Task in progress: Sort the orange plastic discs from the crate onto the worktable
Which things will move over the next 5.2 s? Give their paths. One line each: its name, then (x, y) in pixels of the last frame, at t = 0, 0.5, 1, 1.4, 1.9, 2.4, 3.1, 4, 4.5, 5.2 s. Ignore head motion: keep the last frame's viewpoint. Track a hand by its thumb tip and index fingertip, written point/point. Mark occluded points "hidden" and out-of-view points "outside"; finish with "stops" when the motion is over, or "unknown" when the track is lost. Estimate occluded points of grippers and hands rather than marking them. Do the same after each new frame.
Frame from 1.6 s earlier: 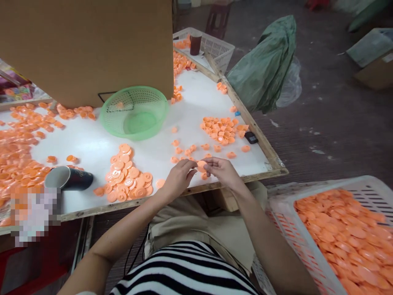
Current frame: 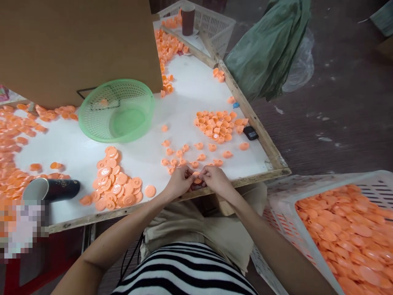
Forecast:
orange plastic disc: (197, 175) (197, 174) (207, 176) hidden hidden hidden hidden hidden hidden hidden
orange plastic disc: (150, 191) (150, 191) (150, 191) (151, 190) (158, 186) (161, 180) (163, 179) hidden hidden hidden
orange plastic disc: hidden hidden hidden hidden hidden hidden hidden (136, 184) (146, 189) (170, 174)
small orange plastic cap: hidden hidden (172, 171) (172, 171) (168, 176) (164, 182) (164, 184) hidden hidden hidden
small orange plastic cap: hidden hidden hidden hidden hidden hidden hidden (173, 163) (175, 172) (172, 179)
left hand: (200, 174)/(195, 176) (201, 177)/(194, 176) (195, 179)/(195, 175) (150, 192)/(149, 186) (158, 187)/(154, 184) (161, 179)/(158, 180) (167, 179)/(159, 178) (135, 187)/(135, 181) (148, 193)/(151, 189) (172, 176)/(170, 173)
right hand: (198, 175)/(200, 178) (199, 176)/(201, 179) (216, 176)/(215, 179) (300, 196)/(293, 192) (172, 181)/(166, 179) (163, 176)/(163, 180) (163, 177)/(164, 177) (295, 195)/(286, 187) (180, 175)/(175, 169) (174, 178)/(174, 177)

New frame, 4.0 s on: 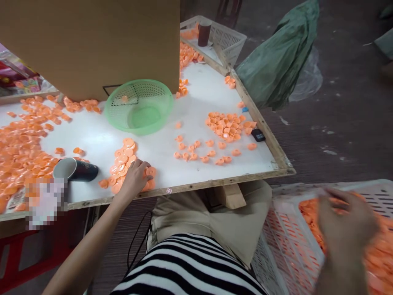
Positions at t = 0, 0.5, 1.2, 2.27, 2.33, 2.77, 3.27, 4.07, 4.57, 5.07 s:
orange plastic disc: (150, 172) (162, 175) (183, 166) (185, 168) (184, 168) (207, 168) hidden hidden hidden hidden
orange plastic disc: hidden hidden hidden hidden hidden hidden hidden (156, 174) (183, 172) (184, 173)
small orange plastic cap: (185, 157) (187, 165) (183, 170) (186, 174) (185, 174) hidden hidden hidden hidden hidden
small orange plastic cap: hidden hidden hidden (186, 160) (186, 160) (186, 160) (186, 160) (184, 173) (184, 178) (184, 180)
left hand: (150, 175)/(150, 169) (164, 178)/(166, 176) (185, 167)/(183, 164) (189, 167)/(184, 169) (189, 168)/(184, 169) (190, 164)/(188, 162) (179, 172)/(180, 163) (157, 172)/(154, 173) (182, 172)/(182, 174) (183, 175)/(182, 174)
right hand: (300, 185)/(292, 180) (192, 166)/(187, 161) (186, 169)/(186, 169) (185, 169)/(187, 169) (185, 169)/(187, 169) (215, 167)/(214, 167) unknown

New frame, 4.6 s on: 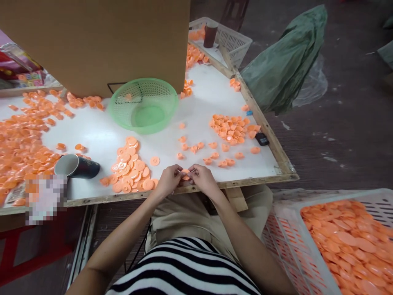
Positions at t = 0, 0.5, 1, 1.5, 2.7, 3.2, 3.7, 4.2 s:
orange plastic disc: (155, 161) (155, 161) (155, 161) (154, 160) (181, 165) stops
small orange plastic cap: (180, 156) (180, 156) (180, 156) (180, 156) (181, 172) stops
left hand: (185, 173)/(184, 174) (185, 175)/(184, 174) (183, 175)/(185, 174) (151, 162)/(151, 158) (183, 167)/(179, 164) (182, 164)/(181, 164) (183, 163)/(180, 165) (187, 167)/(180, 165)
right hand: (188, 173)/(187, 174) (188, 176)/(189, 175) (189, 174)/(188, 174) (335, 204)/(332, 200) (181, 166)/(182, 168) (181, 168)/(185, 169) (183, 165)/(184, 166) (183, 168)/(185, 172)

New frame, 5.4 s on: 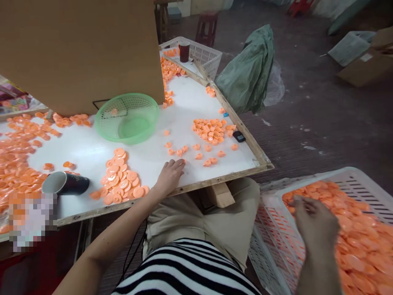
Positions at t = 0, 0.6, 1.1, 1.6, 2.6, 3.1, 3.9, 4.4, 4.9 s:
orange plastic disc: hidden (134, 177) (169, 171) (169, 171) hidden hidden hidden hidden hidden
small orange plastic cap: hidden (171, 152) (171, 152) (171, 152) (171, 152) (171, 152) (177, 170) (173, 171) (174, 169)
left hand: (182, 173)/(186, 166) (134, 177)/(132, 176) (170, 172)/(169, 172) (174, 169)/(168, 172) (174, 162)/(177, 155) (139, 182)/(138, 176) (171, 167)/(169, 165) (176, 166)/(171, 167) (177, 164)/(172, 167)

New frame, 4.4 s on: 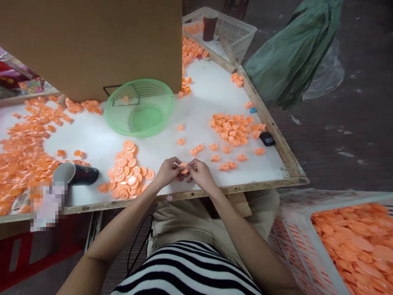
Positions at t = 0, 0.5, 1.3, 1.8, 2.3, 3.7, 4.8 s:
small orange plastic cap: (181, 127) (181, 127) (181, 127) (178, 127) (185, 173) (185, 179) (185, 180)
left hand: (188, 167)/(183, 167) (189, 165)/(183, 167) (190, 166)/(183, 166) (180, 129)/(182, 126) (184, 176)/(187, 172) (185, 173)/(185, 175) (189, 171)/(185, 174)
right hand: (187, 167)/(187, 168) (187, 166)/(189, 167) (185, 165)/(188, 166) (387, 225)/(382, 220) unknown

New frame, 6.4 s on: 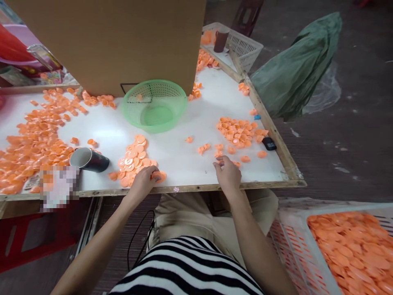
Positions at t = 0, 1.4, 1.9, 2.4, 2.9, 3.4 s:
orange plastic disc: (157, 175) (189, 167) (190, 166) (190, 166) hidden hidden
small orange plastic cap: (220, 162) (190, 172) (190, 173) (189, 172) hidden hidden
left hand: (157, 176)/(158, 176) (194, 165)/(190, 167) (194, 165)/(190, 167) (197, 164)/(190, 166) (163, 172)/(163, 165) (162, 180)/(162, 176)
right hand: (218, 164)/(218, 161) (190, 167)/(191, 168) (190, 169)/(192, 168) (187, 166)/(190, 166) (362, 209)/(359, 198) (203, 155)/(196, 152)

